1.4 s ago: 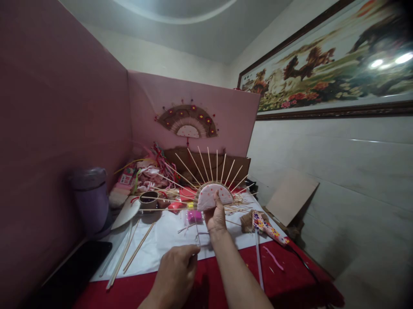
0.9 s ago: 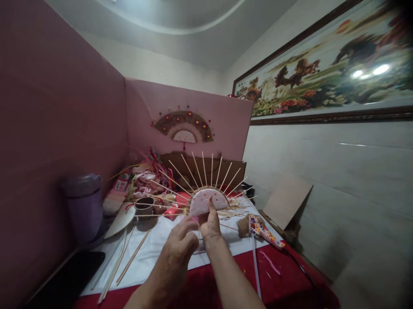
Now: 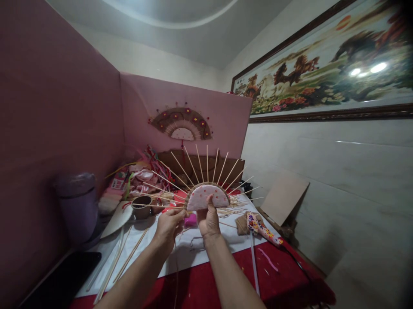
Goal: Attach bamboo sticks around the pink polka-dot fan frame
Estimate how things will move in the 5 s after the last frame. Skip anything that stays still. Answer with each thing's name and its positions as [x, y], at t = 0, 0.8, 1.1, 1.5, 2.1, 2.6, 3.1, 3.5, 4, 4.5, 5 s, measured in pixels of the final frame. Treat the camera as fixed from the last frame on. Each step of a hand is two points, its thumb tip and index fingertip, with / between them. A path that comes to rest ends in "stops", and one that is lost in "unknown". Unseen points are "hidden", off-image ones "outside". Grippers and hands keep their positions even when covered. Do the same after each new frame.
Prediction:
pink polka-dot fan frame with bamboo sticks: [206, 194] [201, 198] [200, 199] [200, 200] [200, 200] [200, 200] [199, 200] [196, 199] stops
strand of jute twine: [176, 253] [173, 260] [171, 262] [172, 263] [170, 260] [170, 261] [172, 262] [167, 262] stops
left hand: [189, 209]/[186, 213] [180, 213]/[176, 219] [181, 213]/[178, 217] [180, 212]/[179, 216] [179, 210]/[177, 219] [179, 211]/[177, 219] [178, 211]/[175, 219] [174, 209]/[171, 214] [173, 209]/[171, 215] stops
right hand: [210, 194]/[206, 193] [188, 202]/[189, 204] [192, 200]/[190, 202] [191, 200]/[189, 202] [190, 202]/[190, 202] [190, 202]/[189, 202] [191, 201]/[188, 202] [188, 204]/[189, 204] [190, 202]/[188, 205] stops

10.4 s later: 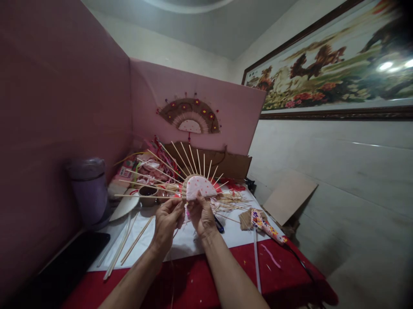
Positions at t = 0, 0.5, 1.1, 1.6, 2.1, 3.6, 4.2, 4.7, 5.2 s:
strand of jute twine: [172, 256] [170, 256] [169, 258] [169, 259] [169, 260] [168, 270] [168, 269] [167, 269] [169, 274]
left hand: [185, 201]/[186, 205] [185, 200]/[185, 199] [183, 199]/[183, 204] [181, 198]/[181, 207] [179, 198]/[177, 210] [184, 207]/[185, 215] [183, 205]/[186, 204] [186, 204]/[187, 201] [191, 216]/[200, 207]

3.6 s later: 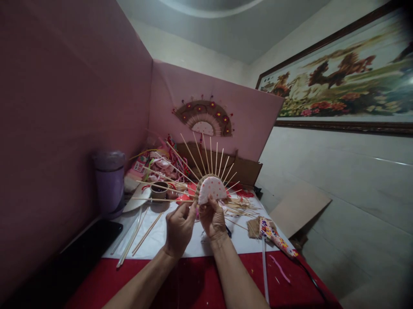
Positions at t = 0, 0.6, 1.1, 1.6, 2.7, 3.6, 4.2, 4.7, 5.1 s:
strand of jute twine: [179, 266] [179, 264] [178, 265] [180, 270] [180, 256] [180, 252] [179, 255] stops
left hand: [196, 206]/[196, 214] [195, 204]/[198, 204] [199, 203]/[199, 201] [203, 216]/[212, 208] [196, 200]/[196, 202] [189, 195]/[185, 201] [196, 198]/[195, 203] stops

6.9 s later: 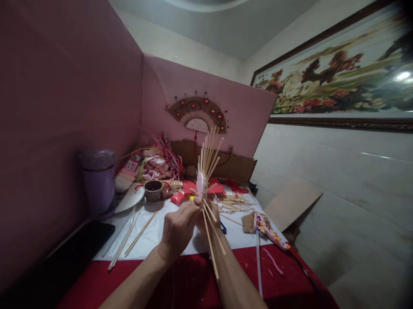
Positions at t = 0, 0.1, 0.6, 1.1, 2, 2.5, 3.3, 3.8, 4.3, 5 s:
pink polka-dot fan frame with bamboo sticks: [202, 184] [199, 185] [197, 186] [193, 186] [190, 187] [188, 188] [183, 187] [182, 183] [200, 178] [223, 187]
strand of jute twine: [174, 270] [174, 270] [175, 269] [175, 269] [174, 270] [174, 270] [172, 260] [165, 251] [172, 248] [198, 206]
left hand: [199, 213]/[202, 213] [198, 213]/[202, 212] [195, 212]/[202, 212] [193, 210]/[199, 207] [192, 213]/[201, 208] [191, 212]/[198, 209] [181, 201]/[187, 200] [177, 185]/[174, 184] [195, 179]/[191, 179] [201, 200]/[205, 202]
right hand: [201, 194]/[199, 195] [199, 195]/[197, 194] [198, 192]/[195, 197] [196, 193]/[193, 193] [197, 191]/[190, 192] unknown

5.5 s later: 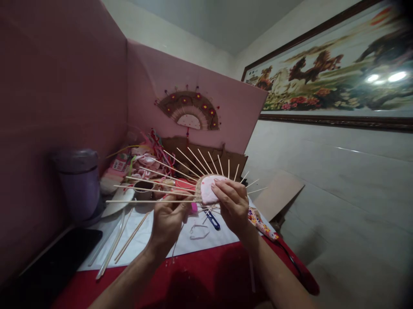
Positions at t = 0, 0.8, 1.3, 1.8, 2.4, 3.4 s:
pink polka-dot fan frame with bamboo sticks: [212, 188] [194, 184] [214, 172] [222, 180] [209, 196] [182, 186]
strand of jute twine: [175, 246] [166, 247] [168, 246] [183, 245] [190, 248] [203, 216]
left hand: [194, 196]/[193, 199] [184, 187]/[182, 195] [193, 172]/[193, 172] [203, 188]/[201, 194] [217, 197]/[216, 188] [197, 196]/[192, 190]
right hand: [220, 195]/[212, 187] [205, 193]/[200, 183] [227, 175]/[215, 157] [228, 175]/[215, 170] [198, 179]/[198, 177] [203, 226]/[194, 232]

